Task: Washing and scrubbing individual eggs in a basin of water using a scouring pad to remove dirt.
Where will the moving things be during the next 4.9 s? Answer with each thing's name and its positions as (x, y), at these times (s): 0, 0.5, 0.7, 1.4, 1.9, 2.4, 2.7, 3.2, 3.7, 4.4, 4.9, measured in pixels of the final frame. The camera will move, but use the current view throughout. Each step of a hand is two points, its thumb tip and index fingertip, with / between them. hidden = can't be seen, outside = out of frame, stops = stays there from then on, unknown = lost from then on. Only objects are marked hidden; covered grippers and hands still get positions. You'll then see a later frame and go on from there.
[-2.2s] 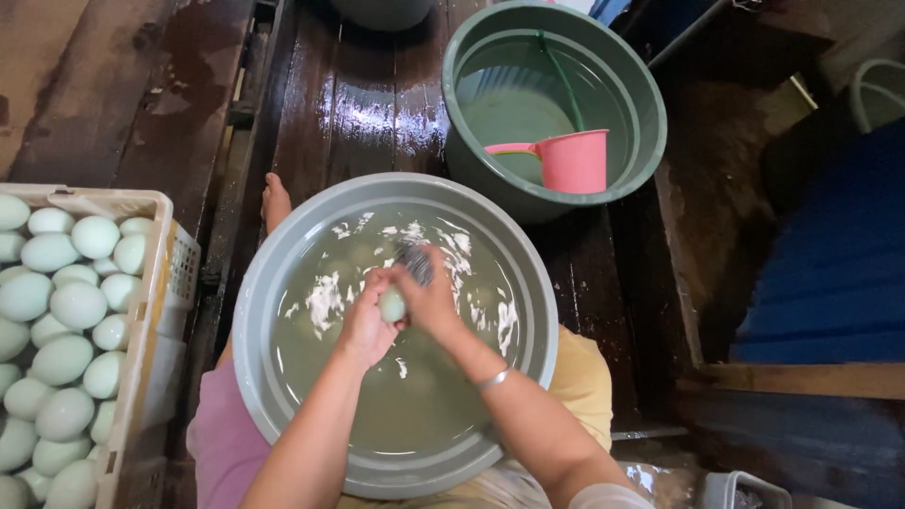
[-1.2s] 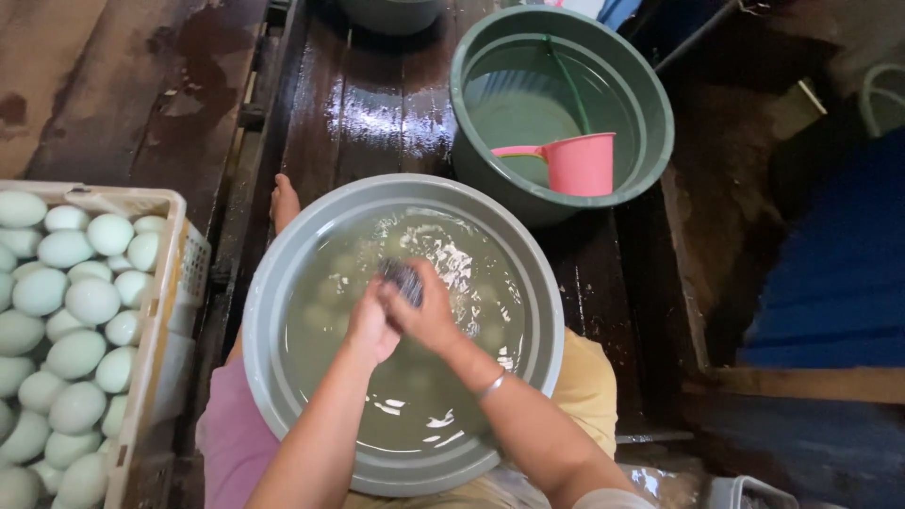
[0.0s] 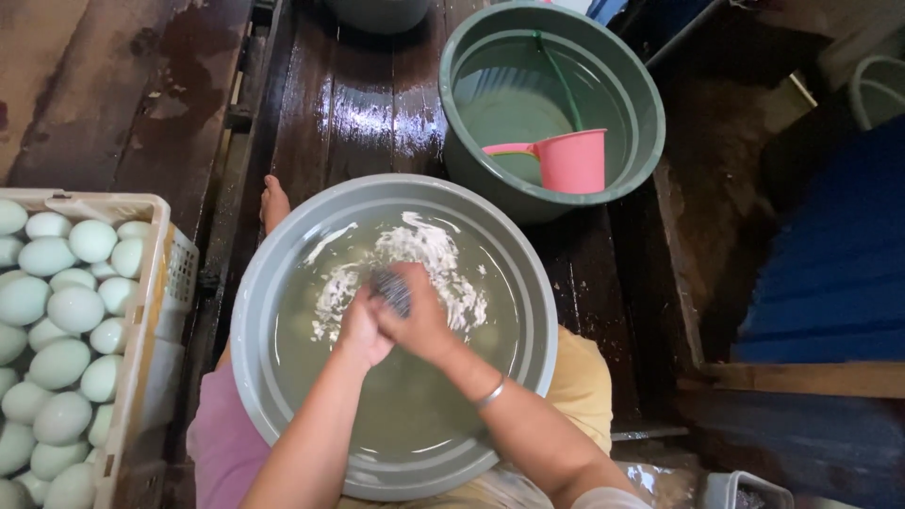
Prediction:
steel wool scouring pad: (392, 291) (416, 260) (406, 268) (385, 288) (415, 262) (412, 263) (404, 270) (426, 268) (409, 275) (403, 273) (419, 254)
left hand: (377, 281)/(388, 294) (385, 274)/(397, 284) (374, 273)/(393, 275) (358, 274)/(391, 279) (378, 270)/(393, 281) (376, 273)/(393, 280) (381, 268)/(392, 281) (365, 264)/(390, 275) (374, 266)/(389, 277) (379, 265)/(390, 274) (384, 275)/(400, 281)
right hand: (371, 298)/(392, 262) (403, 265)/(424, 242) (383, 277)/(405, 250) (366, 298)/(385, 266) (396, 270)/(414, 248) (392, 270)/(413, 247) (385, 275)/(405, 248) (410, 282)/(430, 267) (389, 276)/(408, 251) (387, 287)/(408, 258) (403, 258)/(426, 235)

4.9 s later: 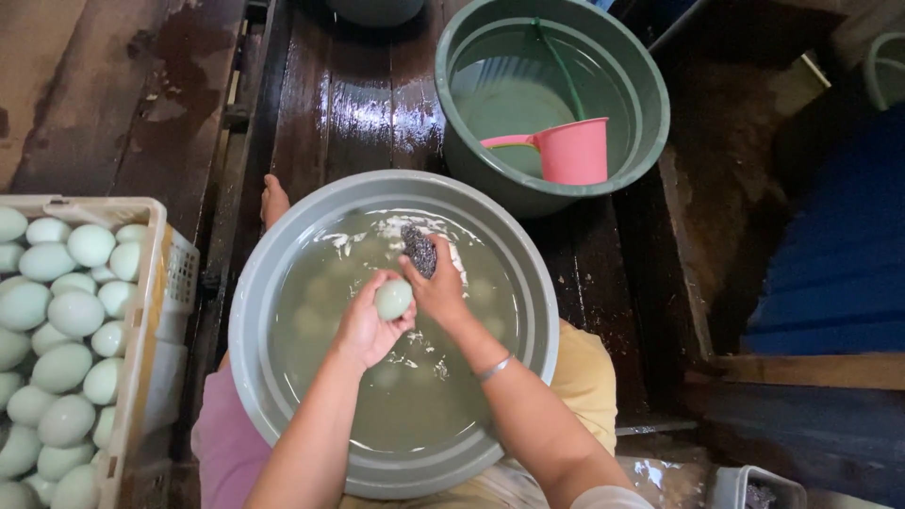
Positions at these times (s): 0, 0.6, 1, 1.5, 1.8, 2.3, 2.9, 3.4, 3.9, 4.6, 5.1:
steel wool scouring pad: (419, 252) (407, 264) (405, 267) (398, 272) (398, 274) (414, 256) (401, 262) (409, 267) (398, 270) (417, 264) (402, 269)
pale green egg: (393, 298) (383, 298) (381, 298) (376, 297) (376, 298) (389, 295) (384, 298) (383, 297) (382, 302) (375, 288) (380, 296)
left hand: (383, 273)/(399, 279) (370, 267)/(387, 283) (371, 269)/(384, 285) (372, 273)/(389, 281) (373, 273)/(385, 279) (376, 270)/(390, 277) (370, 272)/(382, 281) (371, 268)/(386, 285) (370, 274)/(392, 281) (359, 260)/(388, 282) (368, 264)/(394, 285)
right hand: (402, 256)/(425, 231) (396, 265)/(404, 254) (398, 271)/(412, 251) (383, 278)/(402, 256) (383, 277)/(402, 254) (400, 262)/(418, 241) (385, 266)/(399, 248) (381, 272)/(398, 250) (380, 276)/(396, 253) (399, 270)/(417, 248) (385, 277)/(403, 252)

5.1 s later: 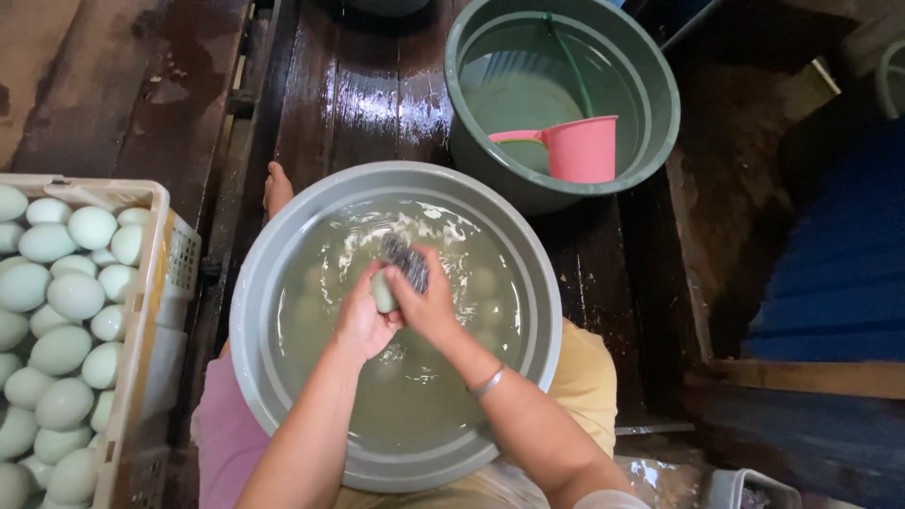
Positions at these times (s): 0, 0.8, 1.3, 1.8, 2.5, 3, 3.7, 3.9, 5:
steel wool scouring pad: (406, 263) (407, 305) (405, 360) (410, 372) (425, 363) (419, 316) (437, 268) (412, 268) (400, 277)
pale green egg: (383, 290) (369, 299) outside outside outside hidden hidden hidden hidden
pale green egg: hidden hidden hidden hidden hidden (400, 343) (384, 280) (381, 284) (390, 294)
left hand: (372, 258)/(398, 279) (389, 297)/(379, 283) outside outside outside (247, 479)/(253, 446) (367, 265)/(386, 267) (366, 263)/(389, 269) (376, 265)/(394, 266)
right hand: (389, 271)/(408, 247) (386, 326)/(398, 292) (356, 389)/(409, 347) (377, 387)/(402, 353) (394, 372)/(409, 364) (412, 302)/(392, 309) (415, 281)/(435, 269) (394, 277)/(411, 255) (403, 263)/(425, 244)

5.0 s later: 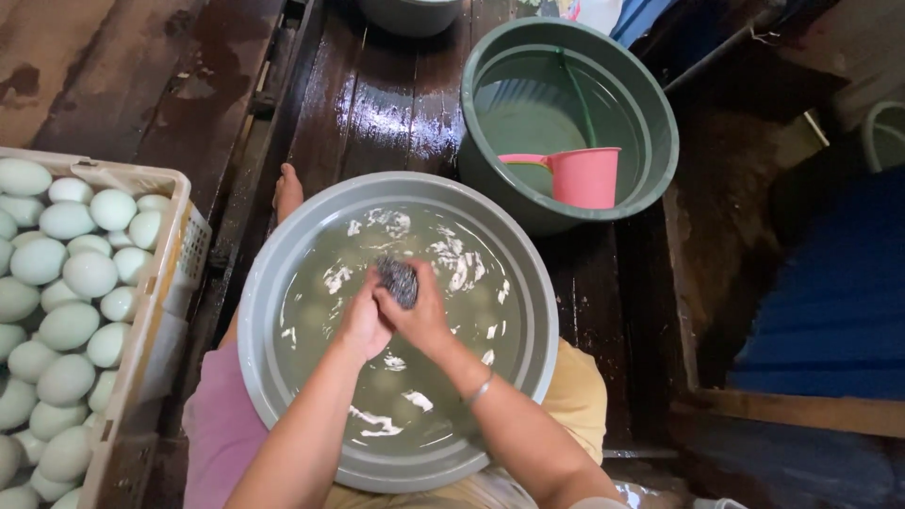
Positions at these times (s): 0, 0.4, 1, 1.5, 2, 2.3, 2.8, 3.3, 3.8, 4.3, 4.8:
steel wool scouring pad: (397, 280) (412, 263) (429, 260) (403, 269) (407, 273) (423, 260) (389, 286) (418, 258) (409, 268) (423, 269) (406, 277)
left hand: (375, 267)/(393, 270) (383, 274)/(392, 278) (380, 264)/(396, 286) (376, 268)/(396, 285) (389, 252)/(402, 276) (385, 265)/(402, 285) (366, 262)/(390, 271) (388, 269)/(395, 283) (387, 272)/(389, 284) (370, 259)/(393, 276) (378, 264)/(392, 278)
right hand: (402, 267)/(424, 251) (393, 271)/(413, 252) (410, 269)/(440, 249) (386, 270)/(400, 265) (389, 282)/(409, 258) (402, 263)/(421, 250) (366, 301)/(389, 264) (401, 264)/(417, 251) (390, 279)/(405, 260) (401, 278)/(424, 272) (394, 280)/(410, 264)

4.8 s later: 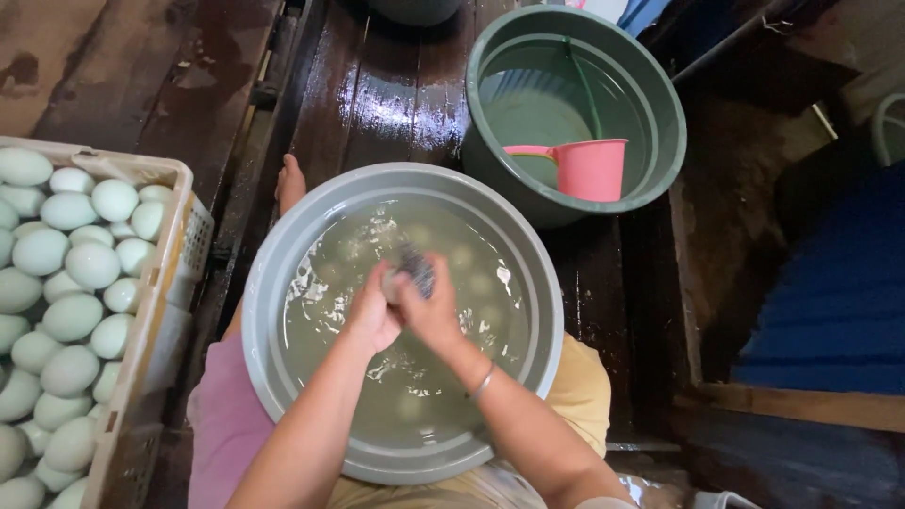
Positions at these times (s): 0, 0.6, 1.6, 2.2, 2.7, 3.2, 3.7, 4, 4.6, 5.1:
steel wool scouring pad: (414, 270) (417, 259) (419, 259) (431, 268) (422, 248) (427, 253) (434, 249) (429, 275) (402, 278) (437, 269)
right hand: (403, 272)/(418, 257) (403, 265)/(422, 243) (411, 267)/(425, 246) (426, 286)/(441, 257) (405, 255)/(414, 249) (405, 272)/(419, 253) (419, 255)/(441, 236) (414, 287)/(432, 258) (382, 291)/(403, 256) (428, 282)/(444, 261)

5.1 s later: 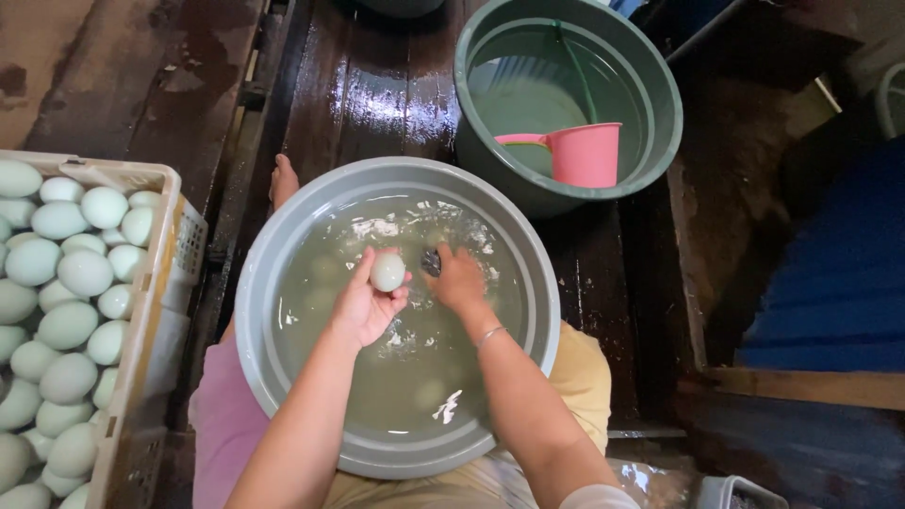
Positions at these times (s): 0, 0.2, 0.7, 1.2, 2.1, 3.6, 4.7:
steel wool scouring pad: (431, 262) (416, 252) (409, 259) (417, 267) (395, 263) (417, 284) (403, 258)
pale green egg: (386, 271) (375, 274) (387, 281) (378, 281) (380, 297) (366, 292) (382, 301)
left hand: (369, 247)/(395, 252) (354, 244)/(386, 267) (374, 251)/(393, 263) (369, 254)/(372, 260) (350, 260)/(384, 272) (347, 268)/(380, 269) (373, 276)/(377, 276)
right hand: (422, 275)/(438, 254) (403, 254)/(416, 235) (394, 267)/(412, 242) (412, 288)/(426, 254) (382, 274)/(399, 252) (404, 301)/(415, 283) (383, 267)/(400, 248)

